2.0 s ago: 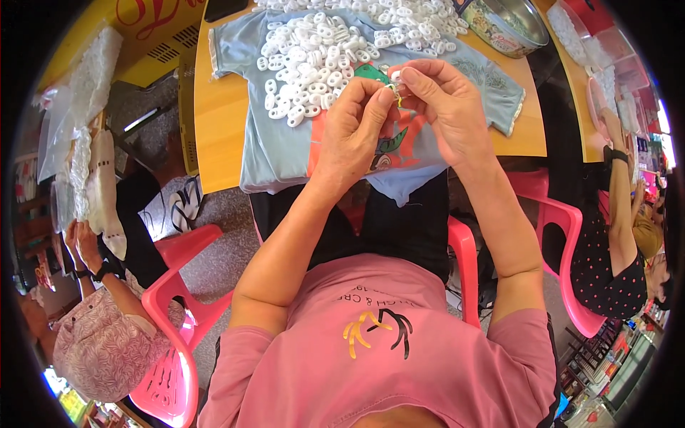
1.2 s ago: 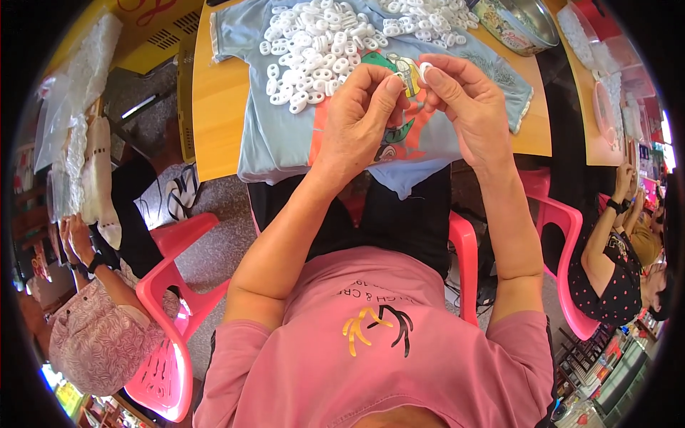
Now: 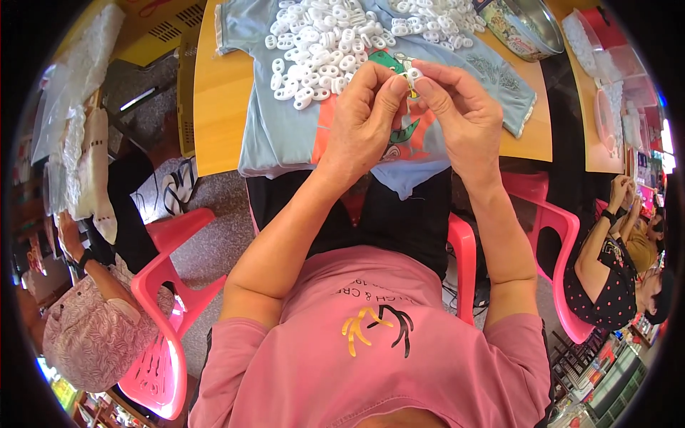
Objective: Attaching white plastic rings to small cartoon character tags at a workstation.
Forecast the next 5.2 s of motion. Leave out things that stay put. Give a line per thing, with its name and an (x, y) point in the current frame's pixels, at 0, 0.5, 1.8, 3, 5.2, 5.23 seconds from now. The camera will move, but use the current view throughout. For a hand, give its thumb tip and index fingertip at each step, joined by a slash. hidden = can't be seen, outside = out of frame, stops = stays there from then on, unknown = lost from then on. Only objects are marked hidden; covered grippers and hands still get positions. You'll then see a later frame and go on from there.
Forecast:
white oval plastic piece: (406, 76) (403, 72) (128, 59) hidden hidden hidden
white oval plastic ring: (414, 75) (410, 68) (130, 58) hidden hidden hidden
white oval plastic piece: hidden hidden hidden (428, 37) (407, 76) (405, 77)
left hand: (404, 81)/(400, 93) (404, 76)/(403, 80) (139, 46)/(132, 40) (414, 109)/(430, 104) (399, 81)/(399, 82) (399, 81)/(399, 82)
right hand: (423, 83)/(418, 66) (422, 78)/(411, 58) (475, 80)/(459, 60) (431, 43)/(436, 33) (424, 74)/(414, 68) (423, 76)/(412, 71)

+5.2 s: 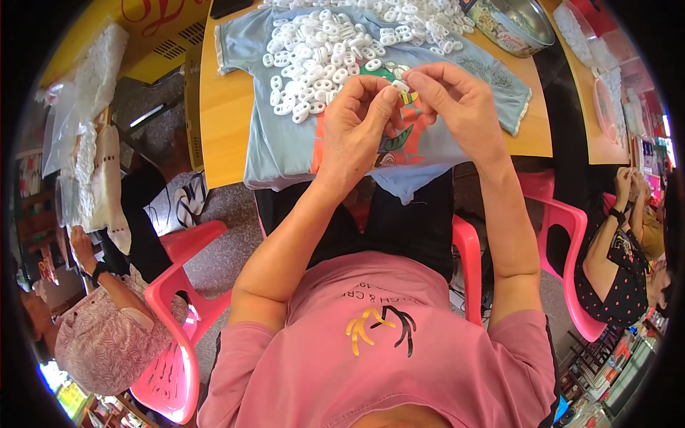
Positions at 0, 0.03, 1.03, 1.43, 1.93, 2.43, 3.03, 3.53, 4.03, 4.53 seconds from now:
white oval plastic piece: (400, 86) (398, 86) (403, 91) (408, 105) (406, 106) (404, 105) (401, 103) (411, 105) stops
left hand: (392, 91)/(393, 91) (392, 91)/(394, 92) (400, 99)/(399, 95) (404, 113)/(401, 104) (399, 118)/(403, 97) (390, 109)/(393, 93) (396, 109)/(396, 100) (408, 112)/(406, 103) stops
right hand: (416, 82)/(406, 77) (414, 84)/(405, 80) (421, 94)/(411, 93) (417, 111)/(413, 106) (418, 114)/(416, 99) (396, 97)/(407, 95) (424, 103)/(427, 100) (458, 83)/(455, 74) (465, 78)/(465, 72) (450, 78)/(455, 76)

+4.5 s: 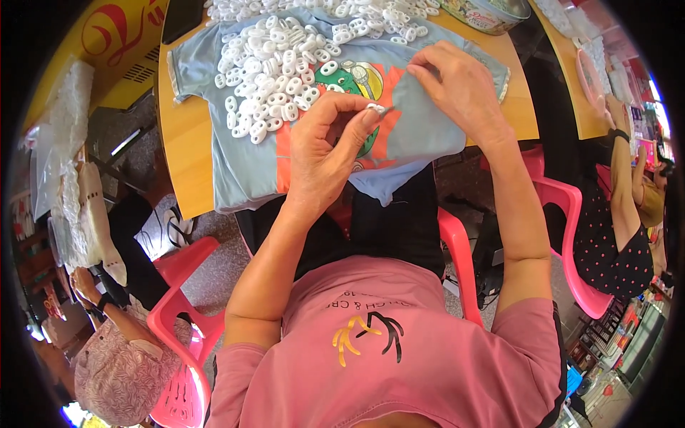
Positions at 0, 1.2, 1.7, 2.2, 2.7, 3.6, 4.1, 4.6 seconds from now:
right hand: (418, 68)/(424, 64) (416, 58)/(421, 54) (427, 71)/(431, 64) (427, 67)/(431, 61) (435, 62)/(414, 43) (435, 75)/(416, 67) (396, 93)/(382, 89) (397, 91)/(387, 89)

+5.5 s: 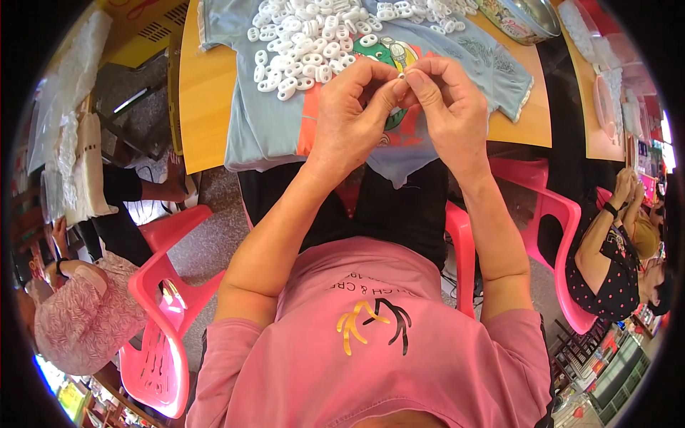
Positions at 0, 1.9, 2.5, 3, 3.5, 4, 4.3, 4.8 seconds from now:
white oval plastic piece: (402, 76) (384, 63) (388, 63) (373, 58) (375, 59) (375, 59) (375, 59) (381, 63)
left hand: (405, 82)/(399, 84) (381, 68)/(382, 67) (384, 70)/(384, 69) (370, 63)/(373, 61) (371, 66)/(373, 62) unknown
right hand: (414, 75)/(410, 71) (411, 66)/(417, 59) (417, 67)/(410, 56) (414, 72)/(411, 61) (410, 71)/(418, 64) (409, 67)/(416, 62) (408, 74)/(415, 65) (415, 55)/(410, 45)

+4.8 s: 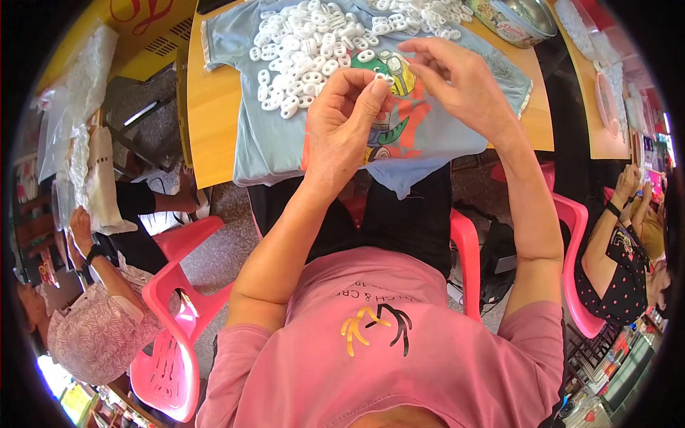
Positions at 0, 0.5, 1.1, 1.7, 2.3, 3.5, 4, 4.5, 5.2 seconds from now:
white oval plastic piece: (384, 78) (394, 81) (396, 84) (395, 82) (401, 91) (406, 100) (406, 99) (405, 96) (385, 79)
white oval plastic ring: (366, 56) (366, 56) (366, 56) (366, 56) (366, 56) (366, 56) (366, 56) (364, 55) (400, 62)
left hand: (383, 83)/(382, 82) (393, 87)/(391, 90) (395, 90)/(393, 92) (394, 88)/(391, 91) (399, 95)/(394, 99) (408, 108)/(399, 110) (407, 107)/(400, 108) (402, 102)/(397, 104) (389, 85)/(388, 87)
right hand: (418, 68)/(412, 58) (411, 68)/(402, 69) (404, 78)/(402, 78) (410, 77)/(400, 76) (415, 89)/(416, 83) (418, 108)/(425, 99) (420, 99)/(422, 100) (374, 57)/(372, 48) (415, 57)/(397, 50)

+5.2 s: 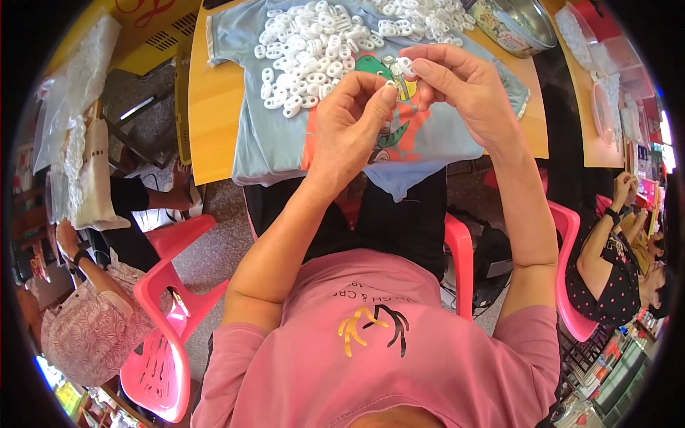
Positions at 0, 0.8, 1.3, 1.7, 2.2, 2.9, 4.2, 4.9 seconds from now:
white oval plastic ring: (407, 67) (408, 75) (408, 77) (407, 80) (403, 79) (397, 84) (380, 81) hidden
left hand: (395, 90)/(392, 92) (395, 90)/(393, 94) (397, 90)/(395, 96) (399, 88)/(398, 94) (396, 89)/(393, 95) (394, 95)/(390, 92) (382, 87)/(398, 78) (165, 44)/(159, 32)

